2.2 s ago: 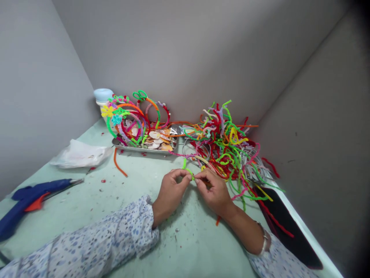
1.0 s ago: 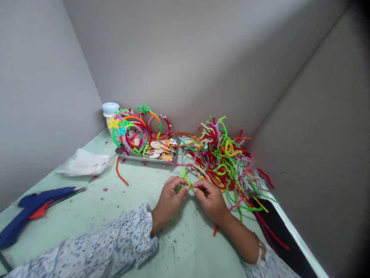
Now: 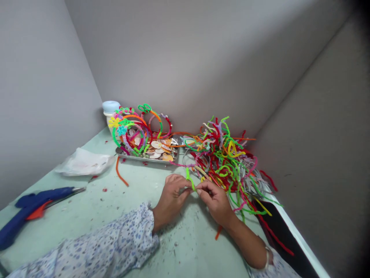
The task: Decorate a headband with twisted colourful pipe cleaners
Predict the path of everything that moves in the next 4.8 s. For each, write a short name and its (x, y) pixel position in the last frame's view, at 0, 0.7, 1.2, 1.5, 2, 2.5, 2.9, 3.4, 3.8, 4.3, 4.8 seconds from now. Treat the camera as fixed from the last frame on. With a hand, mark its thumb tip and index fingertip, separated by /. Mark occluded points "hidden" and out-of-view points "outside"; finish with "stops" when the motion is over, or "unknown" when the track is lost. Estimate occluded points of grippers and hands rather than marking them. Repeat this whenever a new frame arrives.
lime green pipe cleaner: (193, 185) (193, 183) (197, 185) (196, 185) (184, 175) (179, 177) (181, 177) (181, 174) (179, 172) (180, 170) (180, 168)
left hand: (193, 189)/(194, 191) (188, 187)/(192, 184) (183, 183)/(186, 184) (183, 185)/(188, 184) (193, 189)/(192, 186) (191, 189)/(195, 188) (192, 192)/(194, 193) (196, 194)/(195, 193) (193, 187)/(191, 191) (191, 186)/(189, 186) (191, 187)/(187, 186)

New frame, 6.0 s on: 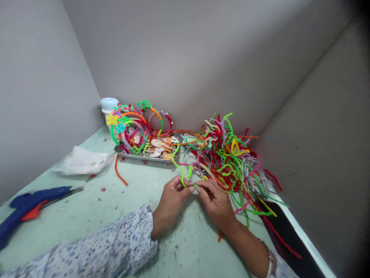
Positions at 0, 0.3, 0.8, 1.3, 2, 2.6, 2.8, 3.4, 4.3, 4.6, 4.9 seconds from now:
lime green pipe cleaner: (179, 168) (180, 167) (182, 164) (184, 159) (192, 155) (199, 160) (203, 166) (197, 162) (199, 203) (189, 215) (192, 214)
left hand: (195, 188)/(189, 186) (196, 189)/(190, 186) (195, 188)/(190, 185) (196, 186)/(193, 192) (196, 187)/(197, 192) (198, 187)/(197, 191) (197, 186)/(196, 191) (195, 186)/(193, 196) (192, 186)/(190, 196) (191, 187)/(190, 194) (190, 188)/(192, 190)

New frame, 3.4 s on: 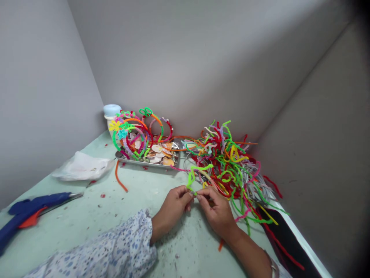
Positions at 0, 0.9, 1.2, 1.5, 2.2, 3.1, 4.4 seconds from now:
lime green pipe cleaner: (197, 169) (199, 211) (189, 224) (191, 222) (193, 224) (193, 230) (190, 237)
left hand: (194, 193)/(192, 203) (192, 193)/(190, 204) (191, 194)/(190, 201) (189, 195)/(191, 197) (189, 196)/(195, 197) (190, 196)/(197, 195) (194, 193)/(193, 201)

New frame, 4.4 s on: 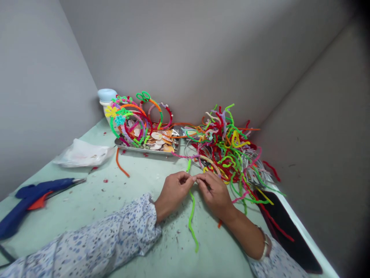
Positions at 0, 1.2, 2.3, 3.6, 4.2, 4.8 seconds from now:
lime green pipe cleaner: (191, 215) (194, 211) (194, 214) (187, 209) stops
right hand: (199, 180)/(194, 180) (201, 180)/(197, 178) (199, 180)/(198, 180) (202, 182)/(201, 184) stops

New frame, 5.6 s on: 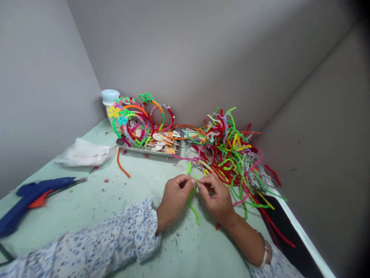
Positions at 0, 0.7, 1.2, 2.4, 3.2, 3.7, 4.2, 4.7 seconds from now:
lime green pipe cleaner: (190, 203) (198, 176) (200, 174) (203, 158) (203, 158) (207, 157) (210, 158) (210, 158)
left hand: (195, 180)/(197, 185) (195, 179)/(196, 182) (193, 177)/(196, 178) (194, 179)/(199, 176) (192, 180)/(197, 180) (191, 181)/(199, 180) (192, 179)/(201, 180) (193, 177)/(197, 175)
right hand: (200, 185)/(199, 185) (199, 184)/(199, 185) (200, 182)/(199, 183) (201, 182)/(195, 175) (201, 184)/(196, 178) (202, 182)/(200, 178) (202, 182)/(199, 177) (203, 181)/(200, 181)

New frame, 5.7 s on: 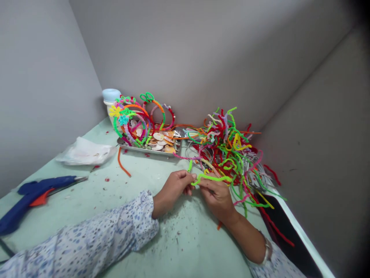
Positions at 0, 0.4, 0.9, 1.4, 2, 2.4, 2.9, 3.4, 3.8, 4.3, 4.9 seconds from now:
lime green pipe cleaner: (211, 178) (213, 188) (210, 205) (197, 214) (192, 215) (188, 214) (184, 218) (185, 219) (185, 220) (185, 220) (191, 196)
thin headband with a green tip: (190, 169) (191, 169) (192, 167) (192, 167) (192, 167) (193, 168) (193, 168) (194, 169) (194, 169) (194, 169) (198, 172)
left hand: (197, 175)/(195, 183) (197, 175)/(196, 182) (200, 179)/(199, 178) (200, 179)/(199, 180) (196, 181)/(200, 181) (196, 182)/(202, 181) (194, 182)/(201, 183) (195, 183)/(201, 182) (196, 184)/(201, 183) (197, 185)/(203, 182) (201, 190)/(202, 189)
right hand: (203, 185)/(194, 183) (203, 184)/(198, 179) (202, 183)/(200, 177) (202, 182)/(202, 176) (203, 183)/(201, 176) (204, 182)/(201, 178) (204, 183)/(202, 182) (205, 184)/(204, 185) (203, 184)/(203, 187) (204, 184)/(205, 189) (207, 183)/(207, 185)

